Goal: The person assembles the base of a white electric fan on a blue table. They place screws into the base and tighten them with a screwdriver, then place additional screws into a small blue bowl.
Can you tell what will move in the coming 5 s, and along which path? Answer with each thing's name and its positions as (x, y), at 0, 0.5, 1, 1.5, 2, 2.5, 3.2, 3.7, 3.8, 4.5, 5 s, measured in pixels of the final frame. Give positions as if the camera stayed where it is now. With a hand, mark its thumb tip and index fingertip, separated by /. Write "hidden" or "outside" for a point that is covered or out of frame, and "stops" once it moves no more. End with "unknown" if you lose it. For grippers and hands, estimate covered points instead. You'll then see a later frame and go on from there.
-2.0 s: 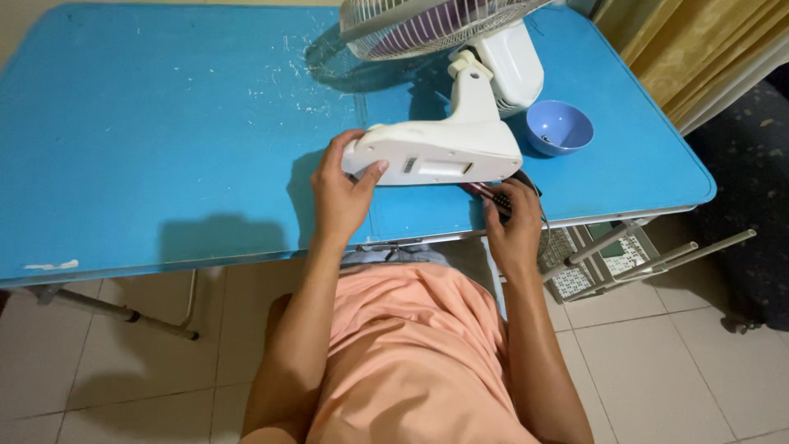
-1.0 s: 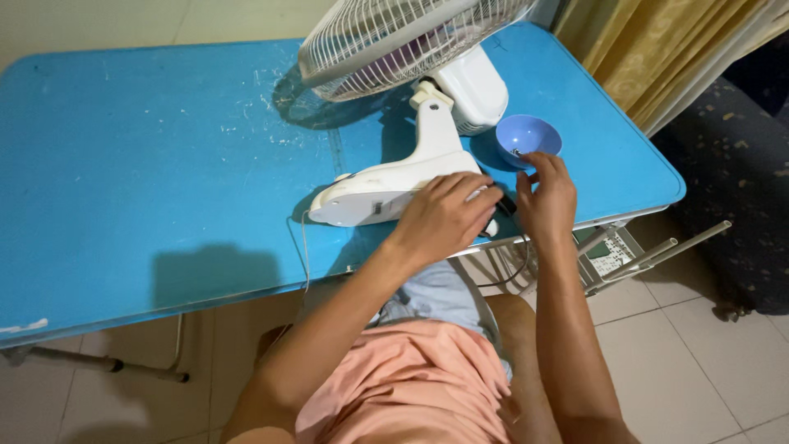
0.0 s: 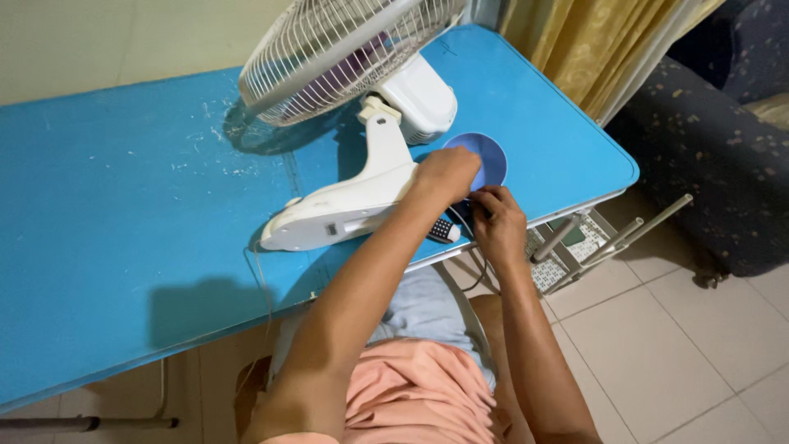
white electric fan: (375, 113) (375, 113) (375, 113) (375, 113) (375, 113) (375, 113) (375, 113) (375, 113) (373, 103) (381, 104) (380, 86)
small blue bowl: (481, 160) (479, 162) (480, 158) (497, 162) (509, 165) (495, 168) stops
small metal screw: hidden hidden hidden hidden (375, 233) (320, 308) (332, 301) (338, 269) (334, 255) (355, 212) (364, 150)
left hand: (461, 181)/(466, 175) (461, 186)/(463, 181) (463, 184)/(465, 179) (486, 164)/(491, 157) (373, 242)/(374, 231) (315, 309)/(313, 304) (321, 304)/(328, 296) (262, 264)/(223, 234) (264, 258)/(229, 224) (276, 209)/(262, 192) (262, 145)/(256, 135)
right hand: (477, 203)/(473, 193) (476, 203)/(474, 194) (476, 204)/(477, 195) (491, 196)/(489, 183) (491, 204)/(501, 186) (327, 328)/(326, 312) (335, 311)/(338, 300) (341, 272)/(344, 265) (339, 263)/(342, 256) (356, 213)/(363, 205) (364, 153)/(370, 150)

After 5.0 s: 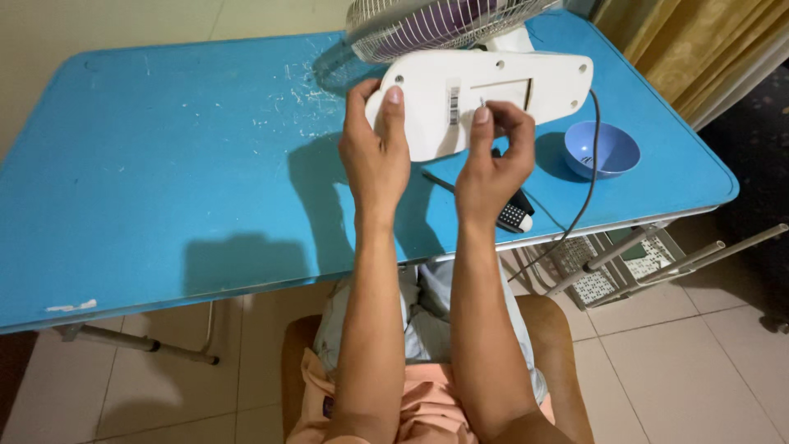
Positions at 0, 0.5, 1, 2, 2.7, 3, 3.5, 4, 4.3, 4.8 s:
small metal screw: (482, 105) (488, 126) (492, 133) (406, 155) (413, 150) (508, 130) (498, 132) (503, 134) (428, 161) (407, 163)
left hand: (393, 87)/(381, 80) (413, 137)/(374, 91) (424, 181)/(403, 101) (409, 163)/(399, 117) (412, 166)/(400, 118) (411, 171)/(388, 120) (408, 166)/(380, 106) (435, 171)/(406, 112) (433, 170)/(401, 115) (420, 167)/(403, 119)
right hand: (482, 108)/(487, 107) (490, 138)/(494, 129) (494, 141)/(498, 133) (405, 163)/(413, 156) (419, 155)/(430, 148) (503, 134)/(506, 128) (501, 138)/(499, 131) (504, 139)/(506, 132) (432, 166)/(440, 157) (408, 171)/(416, 161)

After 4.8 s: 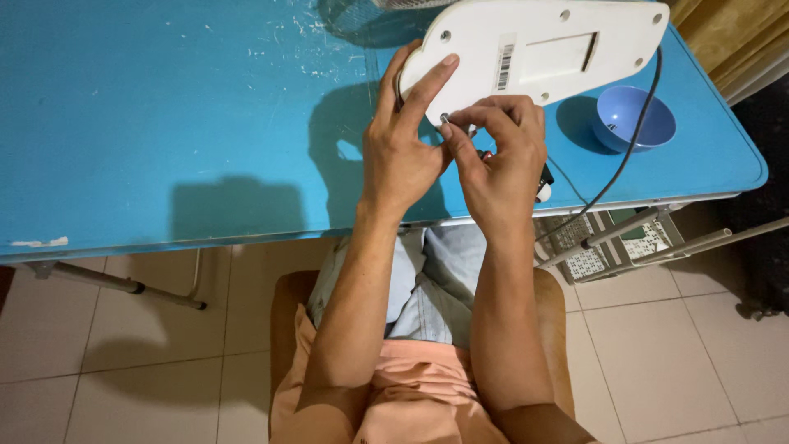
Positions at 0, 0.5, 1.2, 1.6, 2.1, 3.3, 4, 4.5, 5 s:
white electric fan: (520, 17) (517, 19) (523, 20) (520, 20) (523, 21) (527, 7) outside stops
black stick-shaped tool: (531, 132) (531, 132) (531, 132) (531, 132) (531, 132) (530, 139) (647, 159) (711, 173) (707, 158)
left hand: (454, 127)/(449, 65) (460, 125)/(452, 66) (470, 121)/(457, 87) (467, 123)/(456, 88) (467, 121)/(459, 88) (474, 131)/(457, 89) (482, 133)/(468, 95) (479, 138)/(462, 103) (474, 142)/(461, 105)
right hand: (445, 129)/(456, 118) (441, 125)/(455, 117) (441, 113)/(457, 111) (443, 121)/(455, 114) (446, 121)/(457, 113) (529, 162)/(546, 149) (646, 182)/(667, 171) (725, 192)/(738, 189) (704, 167)/(724, 170)

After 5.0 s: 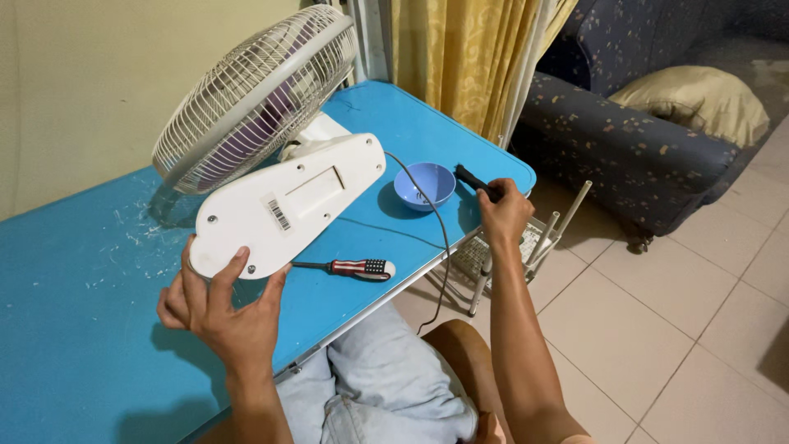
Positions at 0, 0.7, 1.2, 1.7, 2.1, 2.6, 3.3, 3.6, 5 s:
white electric fan: (281, 150) (278, 155) (264, 160) (253, 167) (252, 167) (248, 168) (246, 171) (246, 169) (254, 168)
flag-patterned screwdriver: (345, 268) (345, 268) (333, 272) (354, 298) (370, 300) (337, 306) (341, 300) (322, 306) (308, 291)
black stick-shaped tool: (477, 184) (470, 176) (461, 182) stops
right hand: (480, 190)/(492, 186) (473, 180)/(486, 173) (361, 289)/(362, 259) (384, 308)/(383, 280) (403, 313)/(414, 286) (379, 322)/(388, 295) (382, 309)/(393, 286) (364, 316)/(376, 287) (371, 290)/(387, 253)

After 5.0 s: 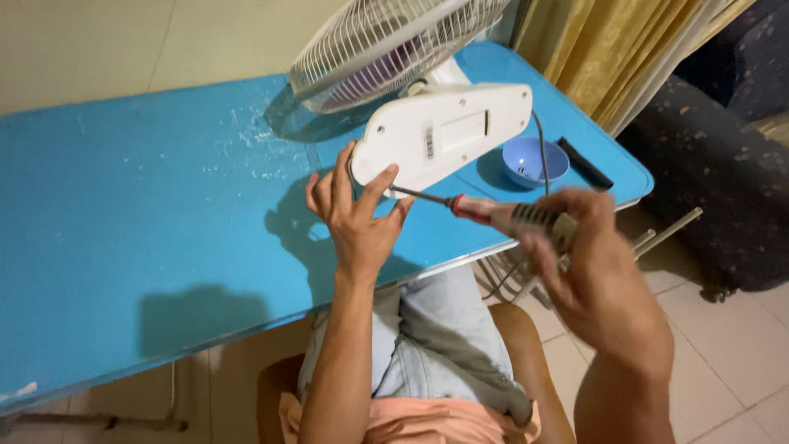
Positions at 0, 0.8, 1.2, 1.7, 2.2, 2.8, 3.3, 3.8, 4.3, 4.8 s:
flag-patterned screwdriver: (481, 211) (474, 225) (471, 222) (464, 231) (468, 227) (463, 234) (474, 226) (472, 223) (469, 229) (451, 233)
right hand: (529, 230)/(557, 200) (527, 245)/(557, 206) (535, 236)/(559, 205) (526, 249)/(552, 217) (533, 245)/(556, 215) (517, 252)/(547, 210) (525, 252)/(548, 215) (529, 248)/(550, 213) (517, 246)/(539, 212) (497, 262)/(524, 219)

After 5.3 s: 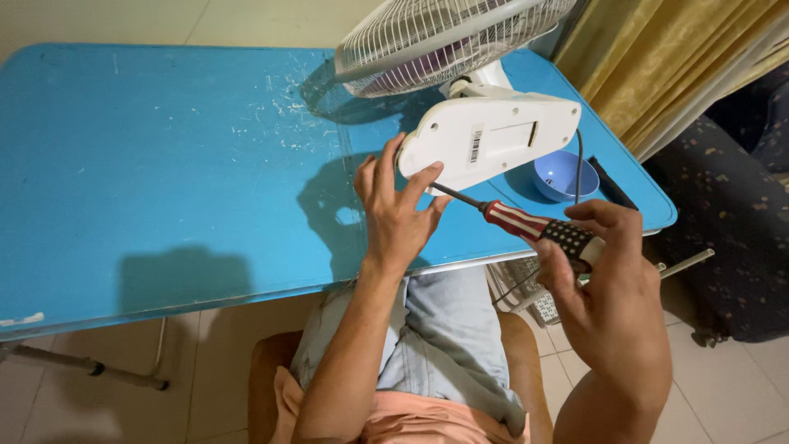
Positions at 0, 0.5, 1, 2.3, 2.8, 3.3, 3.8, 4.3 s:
white electric fan: (465, 89) (462, 89) (458, 89) (486, 97) (487, 95) (486, 99) (474, 97) (487, 99)
flag-patterned screwdriver: (513, 220) (513, 222) (507, 220) (482, 233) (453, 218) stops
left hand: (448, 199)/(439, 169) (447, 200)/(438, 168) (445, 195)/(433, 166) (433, 196)/(420, 162) (432, 192)/(417, 158) (430, 195)/(418, 149) (444, 187)/(414, 129) (444, 184)/(421, 134)
right hand: (544, 241)/(583, 213) (540, 251)/(590, 219) (533, 248)/(576, 221) (511, 243)/(524, 232) (471, 239)/(493, 214) (527, 186)/(525, 171) (513, 160)/(515, 149) (585, 190)/(578, 189)

